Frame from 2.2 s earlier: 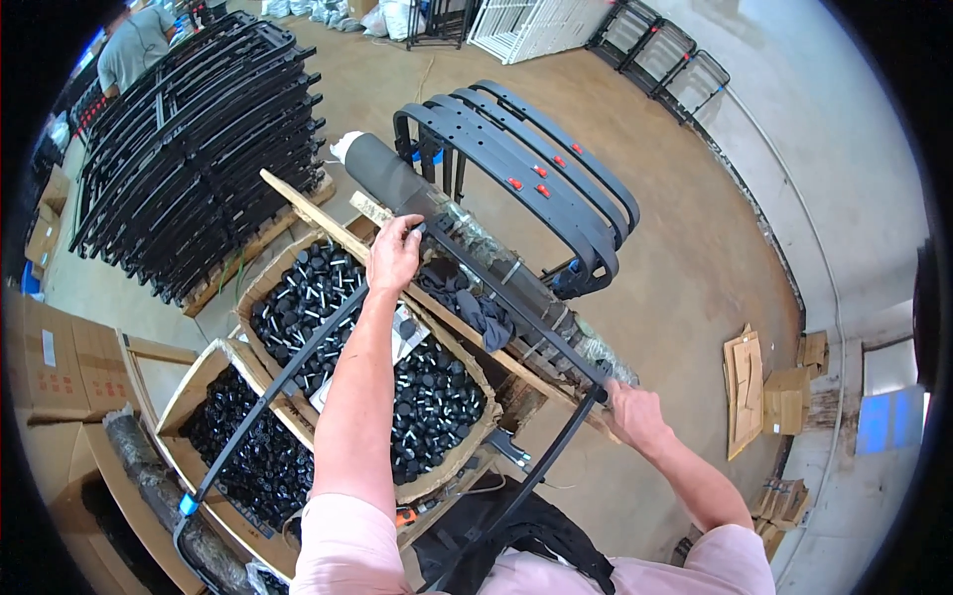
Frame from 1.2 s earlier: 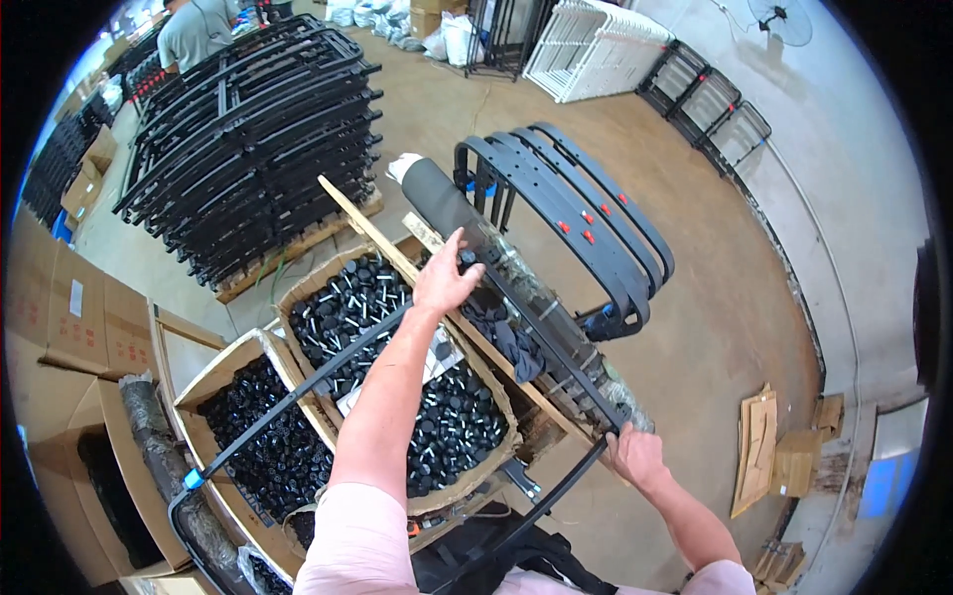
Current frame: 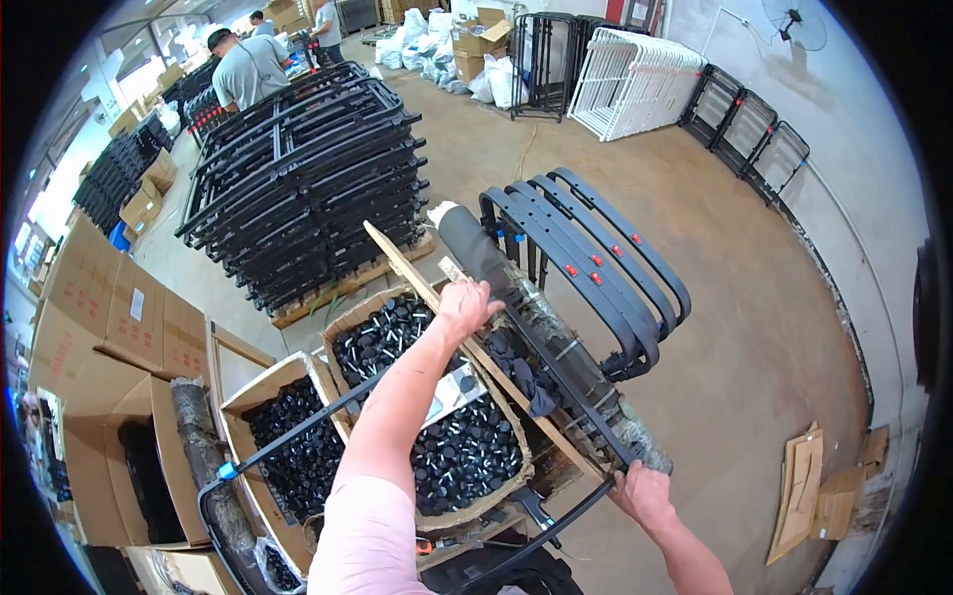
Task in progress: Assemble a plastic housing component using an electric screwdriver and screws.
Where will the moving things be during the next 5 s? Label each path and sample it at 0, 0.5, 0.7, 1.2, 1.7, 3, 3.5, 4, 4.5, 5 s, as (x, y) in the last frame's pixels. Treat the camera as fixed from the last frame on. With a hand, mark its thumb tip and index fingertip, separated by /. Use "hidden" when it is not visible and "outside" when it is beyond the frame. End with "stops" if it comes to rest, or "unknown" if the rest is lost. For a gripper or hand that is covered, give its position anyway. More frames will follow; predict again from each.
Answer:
black tubular metal frame with blue clips: (424, 439) (419, 432) (417, 429) (427, 424) (413, 424) (404, 483) (404, 482) (405, 480) (406, 473) (380, 498)
left hand: (499, 313)/(478, 292) (500, 302)/(483, 288) (491, 309)/(475, 294) (502, 299)/(489, 290) (495, 303)/(480, 291) (455, 418)/(450, 415) (402, 409)/(392, 398) (382, 360)/(377, 360) (401, 369)/(384, 369) (485, 504)/(464, 491)
right hand: (617, 476)/(635, 474) (615, 476)/(633, 474) (612, 475)/(631, 473) (618, 473)/(636, 472) (614, 471)/(633, 470) (623, 463)/(642, 461) (628, 455)/(642, 455) (624, 459)/(641, 462) (623, 456)/(639, 453) (527, 482)/(529, 465)

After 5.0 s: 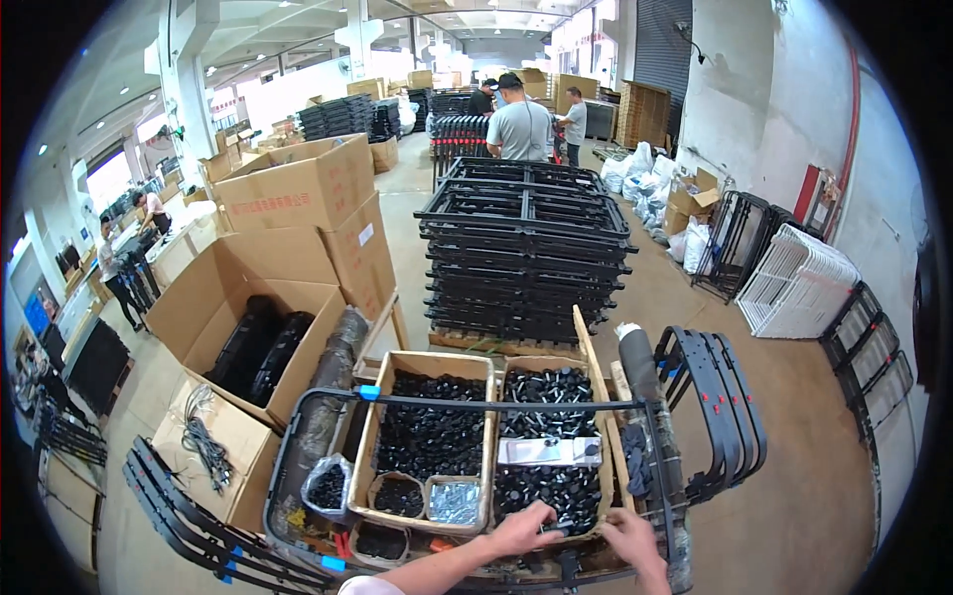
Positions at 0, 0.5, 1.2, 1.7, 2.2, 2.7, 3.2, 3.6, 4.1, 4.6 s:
black round-headed foot screw: (551, 521) (478, 542) (434, 548) (445, 562) (436, 566) (455, 577) (477, 586) hidden hidden hidden
black round-headed foot screw: hidden (492, 536) (504, 437) (496, 394) (493, 394) (490, 388) hidden hidden hidden hidden
left hand: (559, 533)/(550, 517) (491, 554)/(483, 529) (446, 551)/(443, 542) (456, 567)/(452, 551) (445, 573)/(441, 557) (457, 585)/(456, 568) outside/(486, 580) outside/(504, 581) (496, 586)/(504, 575) (504, 584)/(503, 578)
right hand: (603, 529)/(609, 522) (491, 541)/(490, 526) (503, 441)/(507, 440) (502, 397)/(494, 389) (502, 397)/(491, 392) (485, 384)/(498, 387) (491, 394)/(499, 392) (489, 387)/(503, 387) (505, 394)/(512, 395) (493, 382)/(506, 378)

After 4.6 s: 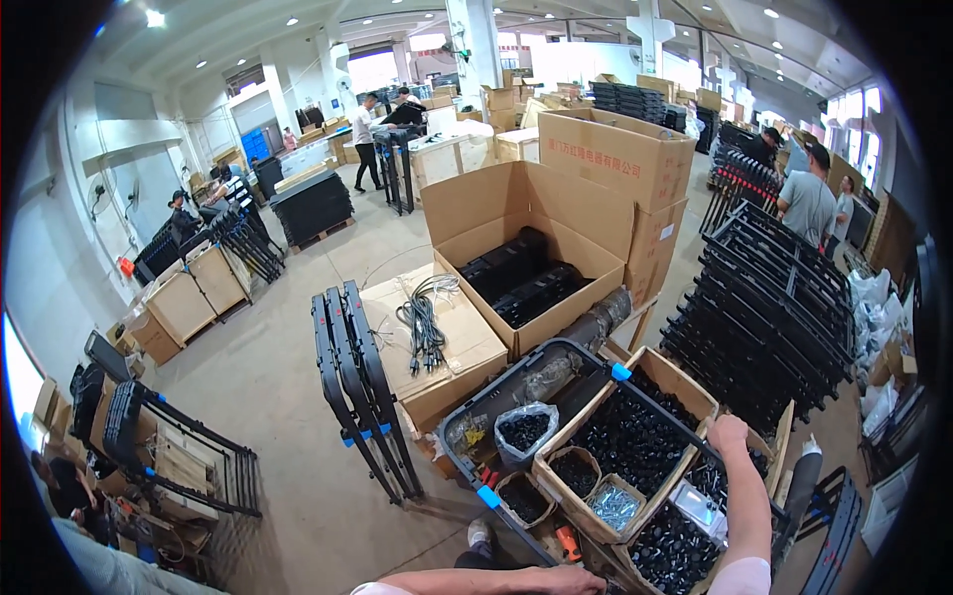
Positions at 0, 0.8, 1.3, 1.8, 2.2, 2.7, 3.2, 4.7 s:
right hand: (711, 426)/(720, 430) (713, 453)/(724, 441) (717, 445)/(722, 438) (719, 440)/(723, 433) (717, 437)/(721, 432) (718, 443)/(723, 435) (719, 448)/(723, 443) (711, 450)/(718, 443)

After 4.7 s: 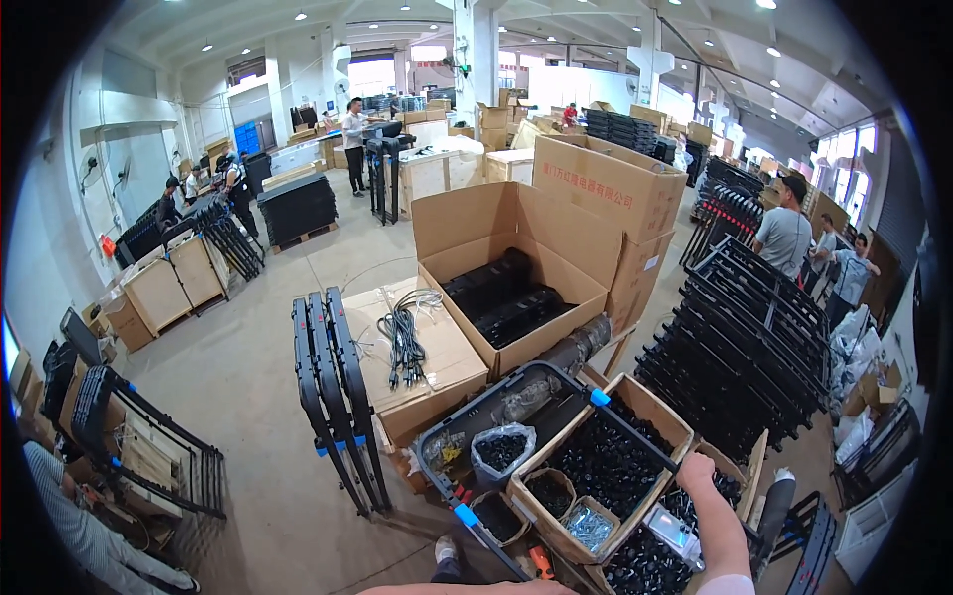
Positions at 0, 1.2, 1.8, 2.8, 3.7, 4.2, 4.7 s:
black tubular metal frame with blue clips: (591, 516) (591, 516) (591, 513) (573, 497) (580, 503) stops
left hand: outside outside (540, 540)/(539, 536) (498, 540)/(484, 528) stops
right hand: (683, 475)/(690, 467) (675, 465)/(689, 453) outside outside outside stops

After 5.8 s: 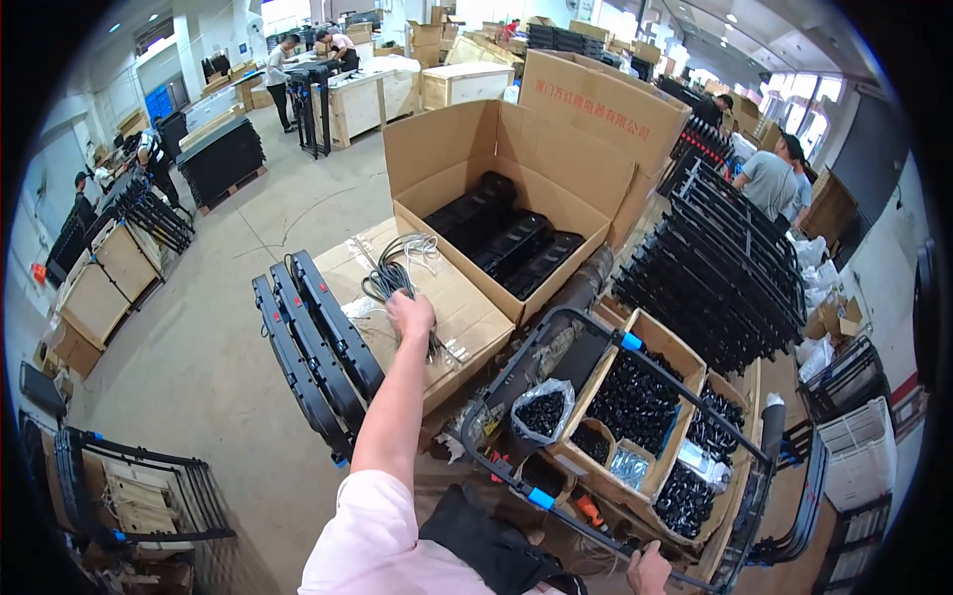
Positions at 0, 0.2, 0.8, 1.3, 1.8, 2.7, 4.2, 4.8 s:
black power cord with exposed wires: (390, 286) (372, 295) (376, 265) (562, 400) (631, 463) (644, 507) (603, 556) (565, 543)
left hand: (421, 297)/(404, 295) (386, 309)/(367, 311) (374, 254)/(374, 261) (558, 411)/(560, 410) (611, 480)/(601, 503) (628, 531)/(615, 543) (608, 530)/(646, 504) (554, 502)/(551, 486)
right hand: (636, 553)/(649, 547) (632, 550)/(648, 543) (632, 552)/(648, 545) (644, 466)/(634, 455) (681, 426)/(669, 429) (750, 428)/(737, 424) (597, 586)/(587, 571) (563, 566)/(566, 548)

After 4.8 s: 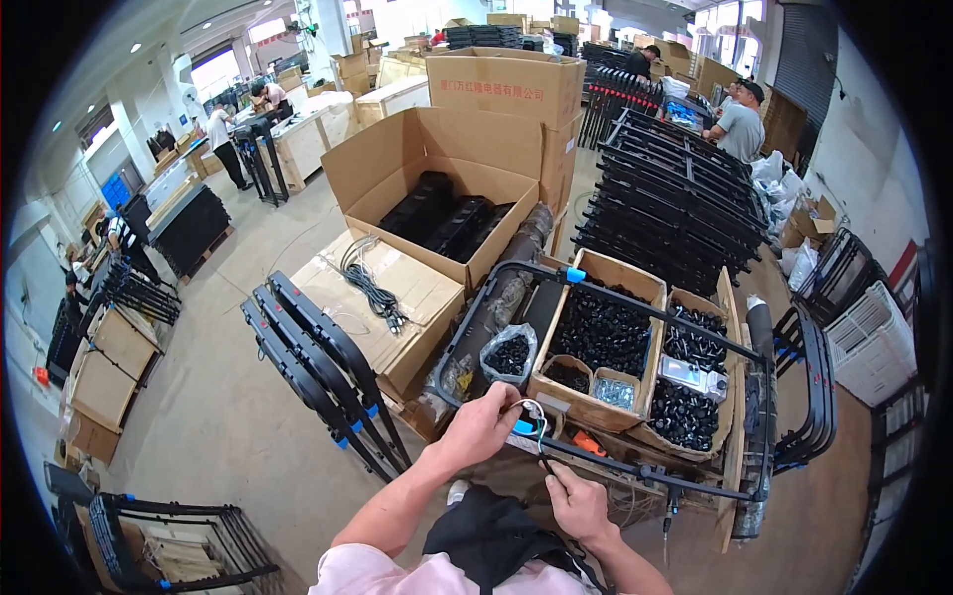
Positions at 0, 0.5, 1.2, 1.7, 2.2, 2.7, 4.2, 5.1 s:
black power cord with exposed wires: (543, 455) (501, 450) (495, 457) (486, 465) (474, 468) (468, 461) (461, 451) (466, 445)
left hand: (518, 412)/(513, 400) (469, 411)/(463, 417) (480, 425)/(500, 430) (483, 441)/(490, 433) (472, 435)/(478, 436) (469, 427)/(480, 433) (467, 433)/(472, 443) (459, 446)/(468, 442)
right hand: (550, 481)/(549, 463) (514, 473)/(511, 459) (506, 476)/(505, 461) (498, 485)/(496, 474) (483, 485)/(481, 475) (472, 479)/(473, 470) (457, 471)/(458, 465) (459, 461)/(461, 462)

